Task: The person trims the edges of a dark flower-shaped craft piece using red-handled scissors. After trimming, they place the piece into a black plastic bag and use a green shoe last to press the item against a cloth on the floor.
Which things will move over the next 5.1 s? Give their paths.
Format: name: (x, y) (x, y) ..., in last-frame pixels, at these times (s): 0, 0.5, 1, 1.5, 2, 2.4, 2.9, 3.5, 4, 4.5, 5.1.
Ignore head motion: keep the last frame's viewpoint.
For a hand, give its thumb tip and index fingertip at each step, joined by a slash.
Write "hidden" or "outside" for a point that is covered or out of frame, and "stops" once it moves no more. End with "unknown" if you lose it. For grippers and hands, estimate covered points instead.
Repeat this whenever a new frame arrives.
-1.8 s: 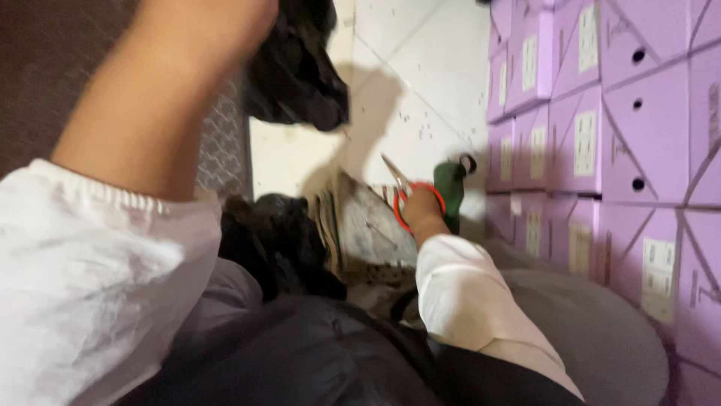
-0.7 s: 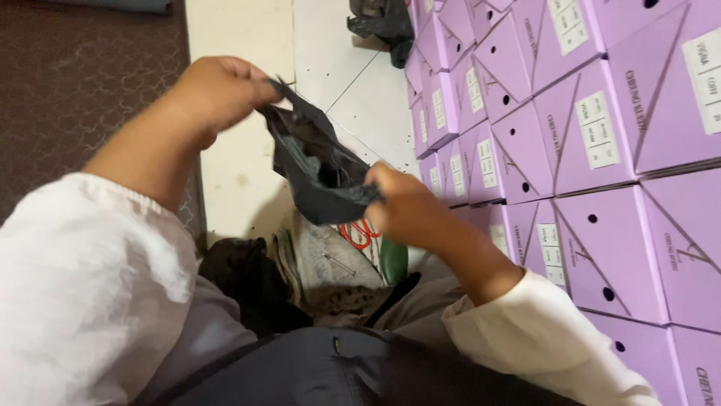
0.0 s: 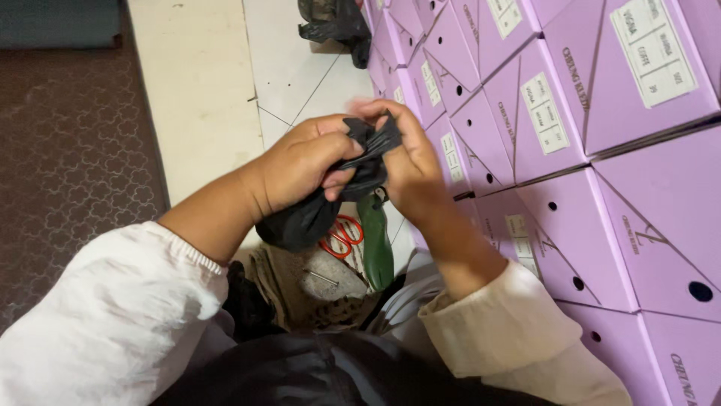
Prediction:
small knotted black plastic bag: (327, 192) (366, 177) (336, 198) (305, 211) (320, 174) (303, 191) (324, 187) (318, 41) hidden hidden hidden
open black plastic bag of craft pieces: (246, 302) (246, 302) (246, 302) (246, 302) (246, 302) (246, 302) (246, 302) (246, 302) (246, 302) (232, 303) (247, 317)
left hand: (352, 147)/(359, 158) (364, 164)/(363, 137) (365, 153)/(349, 150) (335, 152)/(323, 159) (320, 129)/(310, 122) (308, 126)/(296, 121) (275, 291)/(259, 254) (269, 264)/(258, 223) (216, 257)/(217, 247) (259, 299)/(257, 294) (246, 283)/(237, 288)
right hand: (384, 128)/(368, 113) (364, 138)/(360, 137) (351, 174)/(351, 160) (331, 190)/(337, 172) (323, 203)/(323, 198) (316, 211)/(328, 162) (326, 162)/(327, 157) (366, 96)/(373, 96) (342, 277)/(329, 234) (335, 291)/(320, 256) (282, 345)/(285, 306)

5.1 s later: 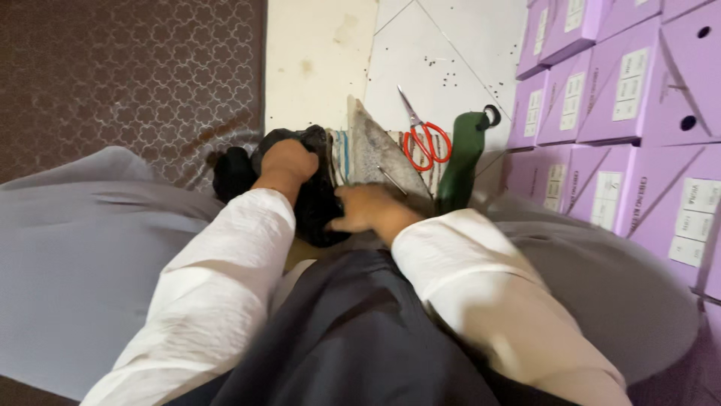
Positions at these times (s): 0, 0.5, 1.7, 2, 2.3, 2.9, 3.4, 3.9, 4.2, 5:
open black plastic bag of craft pieces: (306, 189) (292, 161) (435, 13) (423, 10) (433, 17) (427, 17) (427, 43) (427, 40) (427, 41) (420, 36)
left hand: (315, 154)/(304, 157) (265, 80)/(268, 84) outside outside (365, 12)/outside (382, 15)/outside (376, 23)/outside (389, 31)/(389, 8) (386, 35)/(382, 12) (360, 40)/(334, 20)
right hand: (331, 228)/(344, 193) (304, 143)/(309, 161) (398, 37)/outside (421, 80)/(472, 13) (448, 85)/(485, 19) (415, 52)/outside (442, 77)/(450, 61) (449, 44)/(447, 32) (452, 45)/(455, 46) (462, 39)/(458, 41)

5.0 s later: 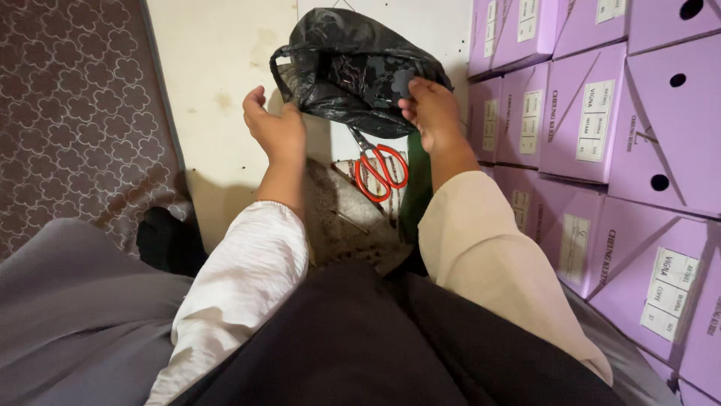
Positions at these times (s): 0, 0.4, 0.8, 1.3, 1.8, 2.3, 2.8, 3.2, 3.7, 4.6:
open black plastic bag of craft pieces: (358, 73) (362, 85) (362, 85) (360, 76) (368, 22) (434, 23) (263, 217) (324, 202) (328, 208) (352, 214)
green shoe last: (417, 180) (417, 180) (417, 180) (417, 180) (417, 180) (417, 180) (417, 180) (417, 180) (417, 180) (423, 149)
triangular grey stone slab: (340, 209) (340, 209) (340, 209) (340, 209) (326, 149) (325, 110) stops
folded striped cloth: (351, 175) (351, 175) (351, 175) (296, 213) (315, 160) (327, 116) (318, 120) (318, 120) (318, 120) (336, 114)
dark flower-shaped craft piece: (404, 83) (422, 99) hidden hidden hidden hidden hidden hidden hidden hidden
left hand: (287, 87)/(249, 66) (268, 122)/(257, 131) (281, 171)/(268, 180) (293, 169)/(285, 169) (273, 92)/(266, 101) (277, 48)/(265, 50) (186, 179)/(165, 180) (219, 177)/(193, 166) (300, 236)/(299, 218) (326, 109)/(264, 74)
right hand: (407, 69)/(403, 66) (429, 77)/(419, 59) (394, 148)/(395, 157) (387, 117)/(461, 50) outside outside (368, 202)/(352, 183) (398, 204)/(392, 195) (346, 222)/(346, 212) (408, 144)/(423, 137)

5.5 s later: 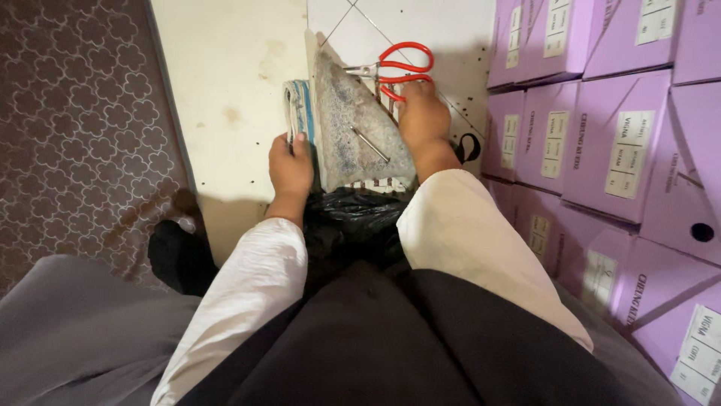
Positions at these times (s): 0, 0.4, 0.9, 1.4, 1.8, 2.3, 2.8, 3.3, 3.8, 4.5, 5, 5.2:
red-handled scissors: (394, 70) (428, 70) (424, 94) stops
triangular grey stone slab: (355, 130) (370, 139) (370, 139) (370, 139) (370, 139) (370, 139) (350, 125) (350, 132) (340, 148) stops
folded striped cloth: (347, 133) (351, 144) (409, 315) (409, 315) (409, 315) (409, 315) (409, 315) (332, 164) (339, 160) (351, 147) stops
thin metal hole punch: (371, 144) (371, 144) (371, 144) (371, 144) (371, 144) (371, 144) (371, 144) (371, 144) (371, 144) (359, 159) (379, 127) (380, 117)
dark flower-shaped craft piece: hidden hidden (359, 121) (417, 147) (467, 169) (348, 105) (317, 160) (310, 160) (304, 161) (329, 131) (342, 125) (341, 125)
left hand: (301, 120)/(293, 122) (291, 130)/(270, 119) (369, 120)/(371, 95) (385, 157)/(405, 159) (435, 195)/(428, 140) (339, 88)/(342, 80) (316, 139)/(315, 139) (311, 142)/(316, 139) (306, 144)/(315, 141) (327, 120)/(323, 111) (336, 119)/(316, 102) (347, 132)/(330, 104)
right hand: (391, 92)/(398, 77) (409, 80)/(410, 85) (362, 116)/(373, 81) (450, 136)/(461, 101) (527, 169)/(570, 132) (410, 97)/(409, 94) (371, 177)/(404, 117) (376, 180)/(405, 141) (368, 189)/(400, 157) (354, 164)/(366, 159) (384, 127)/(378, 116) (379, 122)/(379, 96)

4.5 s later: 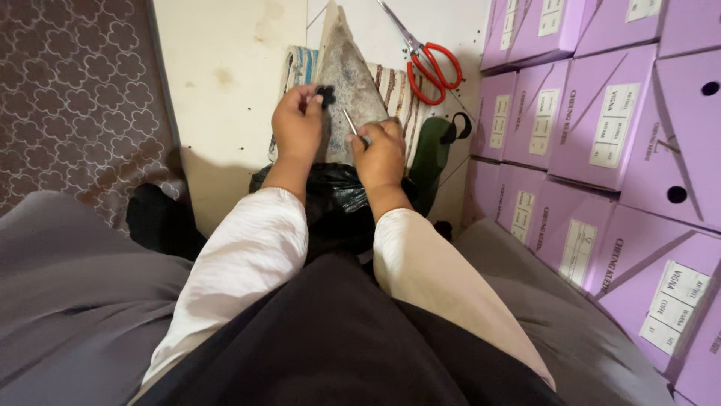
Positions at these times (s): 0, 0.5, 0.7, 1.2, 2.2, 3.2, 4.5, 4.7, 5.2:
green shoe last: (428, 160) (428, 160) (428, 160) (428, 160) (428, 160) (428, 160) (428, 160) (428, 162) (446, 149)
thin metal hole punch: (353, 126) (375, 95) (376, 84) (381, 74) (348, 92) (349, 90) (345, 81) (345, 75) (345, 73)
left hand: (323, 84)/(319, 74) (332, 85)/(313, 64) (342, 100)/(327, 67) (334, 82)/(328, 85) (337, 107)/(340, 89) (335, 106)/(301, 74) (347, 79)/(347, 69) (349, 73)/(345, 65) (351, 67)/(349, 59)
right hand: (347, 133)/(359, 129) (379, 96)/(373, 84) (374, 91)/(376, 63) (395, 66)/(393, 56) (352, 92)/(350, 83) (350, 94)/(347, 86) (423, 152)/(478, 160) (402, 179)/(444, 185) (411, 164)/(436, 164)

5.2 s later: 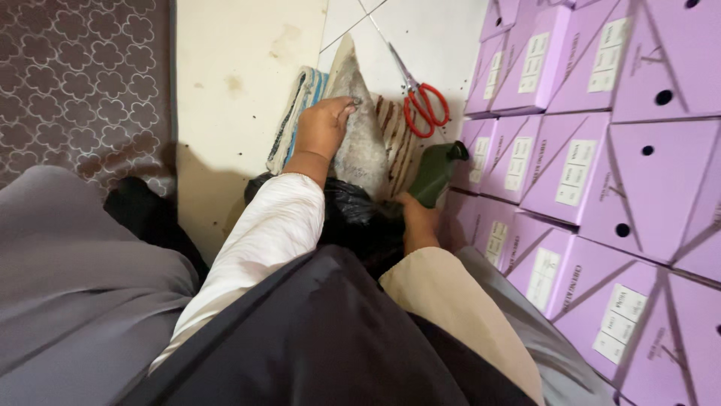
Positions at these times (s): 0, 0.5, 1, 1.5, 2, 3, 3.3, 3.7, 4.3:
green shoe last: (431, 180) (435, 99) (370, 115) (363, 119) (367, 114) (379, 96) (365, 112) (396, 101) (364, 108)
right hand: (397, 190)/(417, 193) (376, 139)/(428, 111) (348, 149)/(375, 131) (348, 158)/(385, 131) (351, 152)/(394, 118) (357, 137)/(399, 106) (352, 159)/(394, 130) (368, 140)/(408, 105) (349, 152)/(387, 121)

